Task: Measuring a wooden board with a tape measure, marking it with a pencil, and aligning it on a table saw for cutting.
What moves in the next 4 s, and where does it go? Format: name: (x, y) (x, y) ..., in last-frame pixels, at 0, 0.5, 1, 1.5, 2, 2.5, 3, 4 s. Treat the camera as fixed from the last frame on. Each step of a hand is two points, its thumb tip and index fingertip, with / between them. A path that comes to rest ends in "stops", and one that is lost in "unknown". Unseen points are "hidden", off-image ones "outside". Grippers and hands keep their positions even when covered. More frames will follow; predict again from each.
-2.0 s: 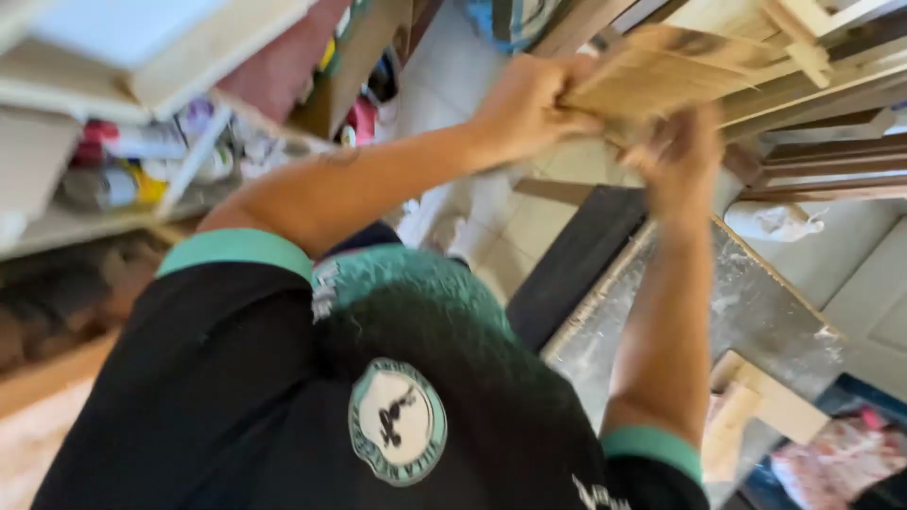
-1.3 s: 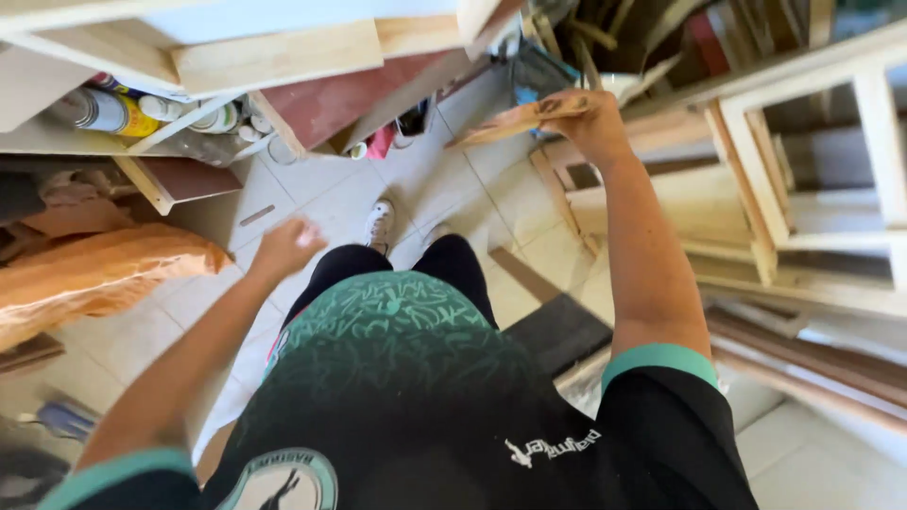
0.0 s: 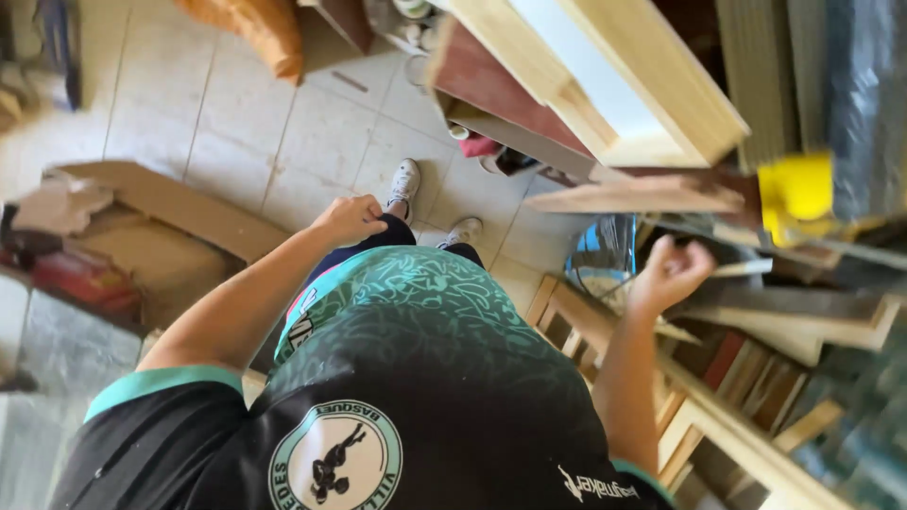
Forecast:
reddish wooden board with knots: hidden hidden hidden outside outside outside outside (189, 322)
left hand: (386, 230)/(377, 215) (324, 233)/(311, 226) (255, 209)/(251, 207) (126, 182)/(137, 184) (6, 112)/(31, 122) outside/(11, 87) outside (123, 370)/(182, 360)
right hand: (665, 240)/(696, 244) (682, 248)/(721, 250) (382, 118)/(384, 144) outside outside outside outside outside

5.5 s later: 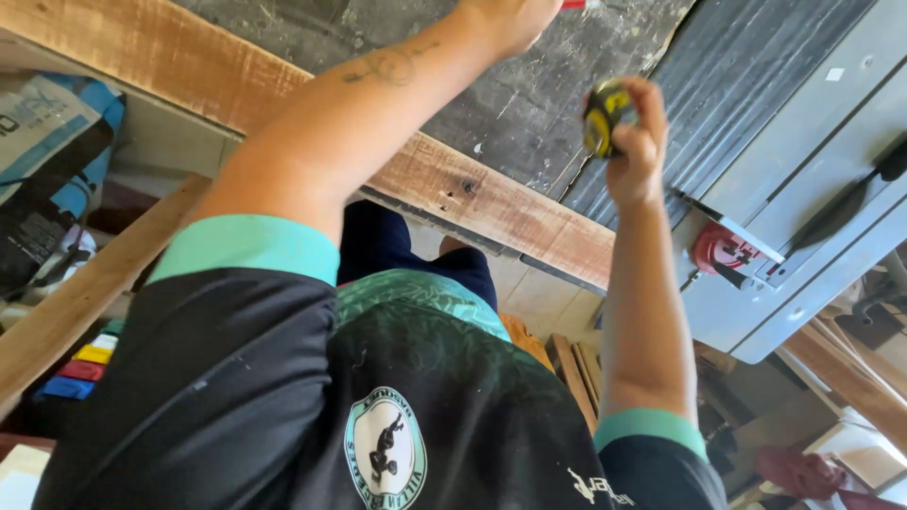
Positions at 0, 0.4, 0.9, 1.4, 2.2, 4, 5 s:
yellow and black tape measure: (607, 119) (507, 213) (504, 198) (431, 145) (326, 95) (679, 301) (676, 299)
red pencil: (570, 4) (480, 175) hidden hidden (350, 194) (430, 189) (663, 262)
left hand: (548, 12)/(536, 27) (498, 190)/(490, 189) (189, 39)/(179, 59) (249, 132)/(250, 129) (352, 191)/(350, 184) (434, 163)/(440, 181) (674, 271)/(676, 270)
right hand: (618, 134)/(613, 88) (481, 228)/(499, 176) (485, 206)/(489, 177) (403, 113)/(413, 120) (293, 60)/(309, 68) (677, 275)/(666, 283) (672, 272)/(657, 277)

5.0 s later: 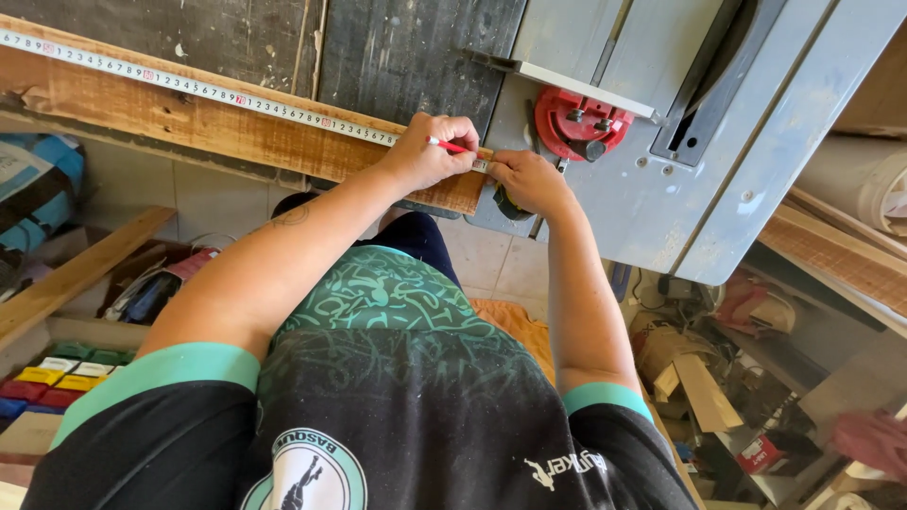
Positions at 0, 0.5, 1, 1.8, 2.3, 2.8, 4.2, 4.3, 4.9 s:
reddish wooden board with knots: (167, 102) (167, 102) (167, 102) (167, 102) (167, 102) (167, 102) (167, 102) (167, 102) (233, 131)
yellow and black tape measure: (512, 200) (511, 201) (507, 218) (343, 194) (308, 197) (305, 180) hidden hidden outside
red pencil: (453, 147) (456, 149) (396, 146) outside hidden hidden hidden hidden hidden
red miter gauge with metal fence: (582, 120) (582, 120) (582, 120) (582, 120) (582, 120) (582, 120) (561, 157) (557, 160) (555, 176)
left hand: (475, 157)/(476, 154) (478, 154)/(477, 152) (427, 165)/(426, 159) (11, 148)/outside unknown
right hand: (488, 164)/(485, 178) (486, 164)/(484, 177) (480, 185)/(480, 193) (344, 226)/(356, 224) (308, 230)/(314, 226) (290, 215)/(301, 216) (567, 187)/(567, 176) (562, 190)/(563, 177) (556, 203)/(559, 193)

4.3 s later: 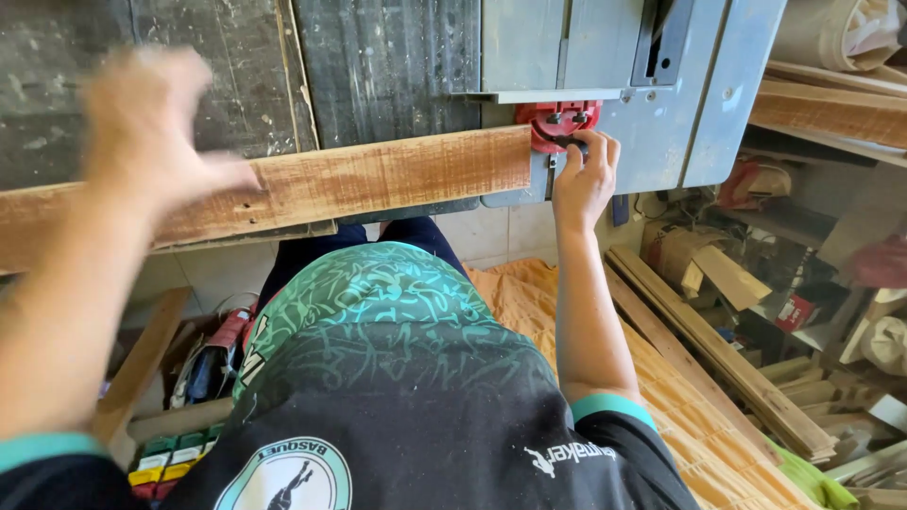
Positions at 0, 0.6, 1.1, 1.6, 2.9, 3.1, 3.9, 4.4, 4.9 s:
reddish wooden board with knots: (255, 195) (219, 214) (173, 209) (312, 100) (451, 120) (423, 117) (420, 113) stops
red miter gauge with metal fence: (557, 122) (558, 137) (565, 154) (556, 162) (542, 168) stops
left hand: (268, 183)/(194, 121) (216, 203)/(208, 169) (169, 247)/(158, 168) (277, 141)/(293, 49) (542, 197)/(563, 84) (501, 160)/(551, 96) (499, 149)/(542, 95) stops
right hand: (575, 149)/(574, 138) (573, 163)/(573, 153) (571, 184)/(572, 173) (574, 189)/(574, 179) (551, 194)/(569, 172) (545, 195)/(564, 170) (548, 193)/(575, 168) (572, 185)/(639, 134) (573, 183)/(633, 141)

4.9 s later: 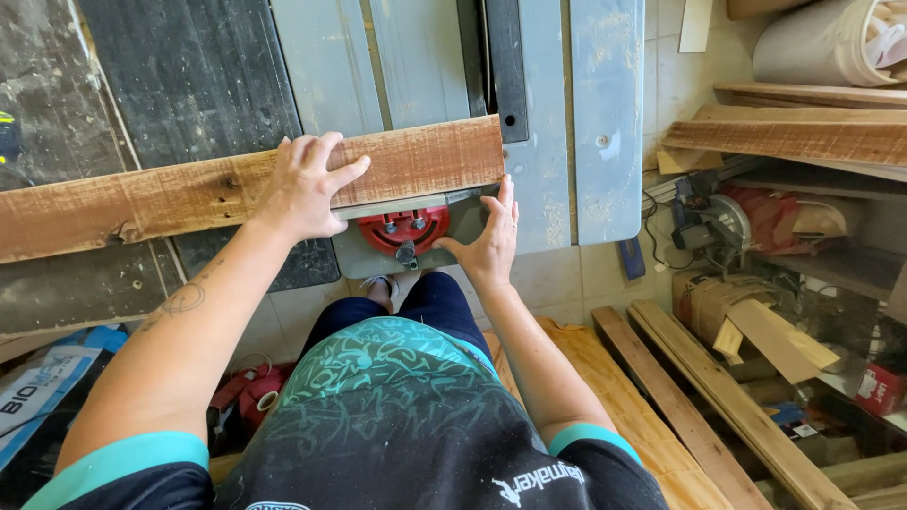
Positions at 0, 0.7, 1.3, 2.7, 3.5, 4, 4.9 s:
reddish wooden board with knots: (227, 191) (218, 186) (213, 171) (202, 148) (200, 125) (191, 109) (185, 100)
red miter gauge with metal fence: (404, 229) (402, 226) (399, 209) (397, 188) (397, 171) (393, 154) (394, 138)
left hand: (340, 218)/(367, 164) (337, 212)/(367, 160) (337, 198)/(364, 147) (336, 178)/(356, 118) (333, 157)/(352, 95) (330, 143)/(347, 74) (332, 129)/(346, 57)
right hand: (432, 245)/(483, 198) (397, 250)/(428, 218) (391, 241)/(425, 201) (389, 216)/(427, 178) (387, 198)/(427, 159) (385, 184)/(426, 144) (387, 169)/(427, 127)

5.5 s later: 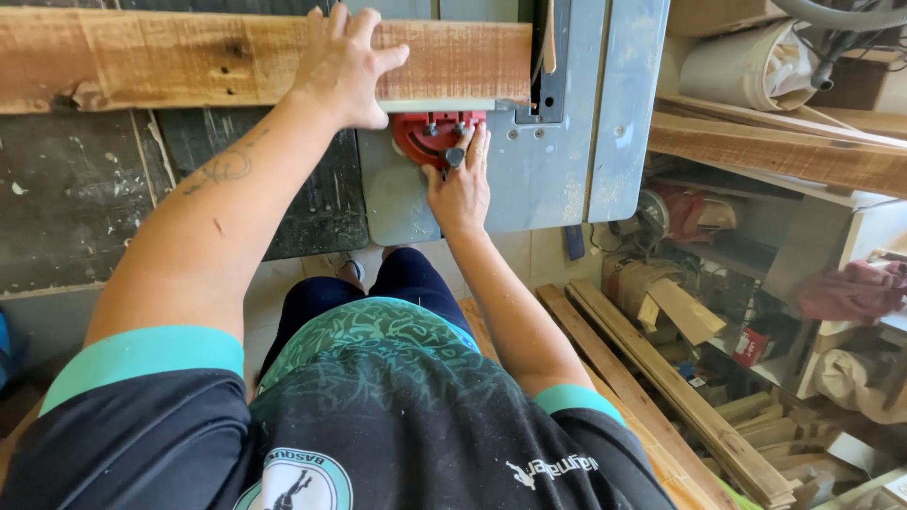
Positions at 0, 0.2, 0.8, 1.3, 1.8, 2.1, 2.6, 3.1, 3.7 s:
reddish wooden board with knots: (227, 60) (233, 89) (126, 128) (127, 248) (330, 447) (440, 472) outside outside outside
red miter gauge with metal fence: (437, 136) (438, 157) (451, 180) (433, 215) (409, 262) (409, 262) (409, 262) (409, 262) hidden
left hand: (381, 117)/(404, 53) (386, 144)/(405, 81) (206, 173)/(195, 86) (79, 317)/(44, 207) (219, 459)/(242, 371) (368, 416)/(415, 388) outside unknown
right hand: (426, 162)/(473, 128) (429, 185)/(473, 152) (438, 210)/(484, 173) (430, 270)/(428, 257) (531, 485)/(494, 477) outside outside outside outside

